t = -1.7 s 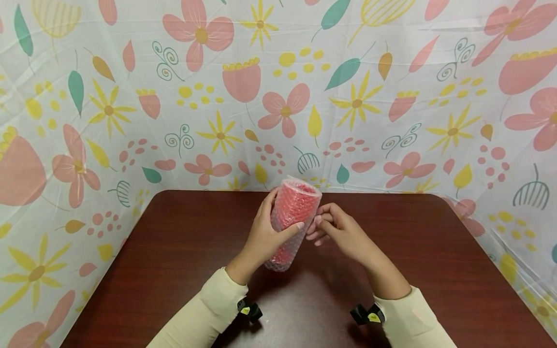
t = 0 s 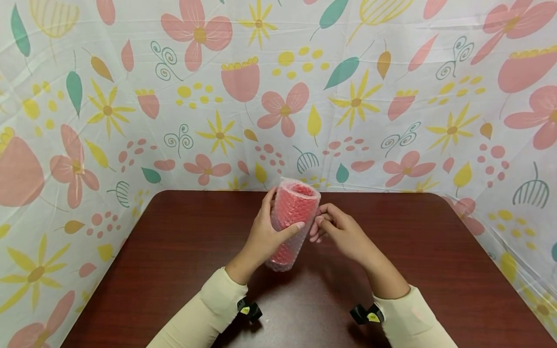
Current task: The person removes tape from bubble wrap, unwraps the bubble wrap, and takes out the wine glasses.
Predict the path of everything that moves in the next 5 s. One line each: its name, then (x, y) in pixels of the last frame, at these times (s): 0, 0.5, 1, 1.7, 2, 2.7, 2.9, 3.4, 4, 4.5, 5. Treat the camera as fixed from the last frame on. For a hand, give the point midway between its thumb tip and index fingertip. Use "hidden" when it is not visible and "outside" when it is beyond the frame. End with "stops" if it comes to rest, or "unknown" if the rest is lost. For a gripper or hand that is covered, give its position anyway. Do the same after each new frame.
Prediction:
bubble-wrapped red wine glass: (291, 225) (289, 224) (292, 230) (296, 233) (293, 234) stops
left hand: (298, 204) (298, 204) (302, 208) (304, 213) (301, 216) stops
right hand: (323, 218) (324, 219) (323, 222) (326, 223) (324, 226) (325, 229) (325, 229) stops

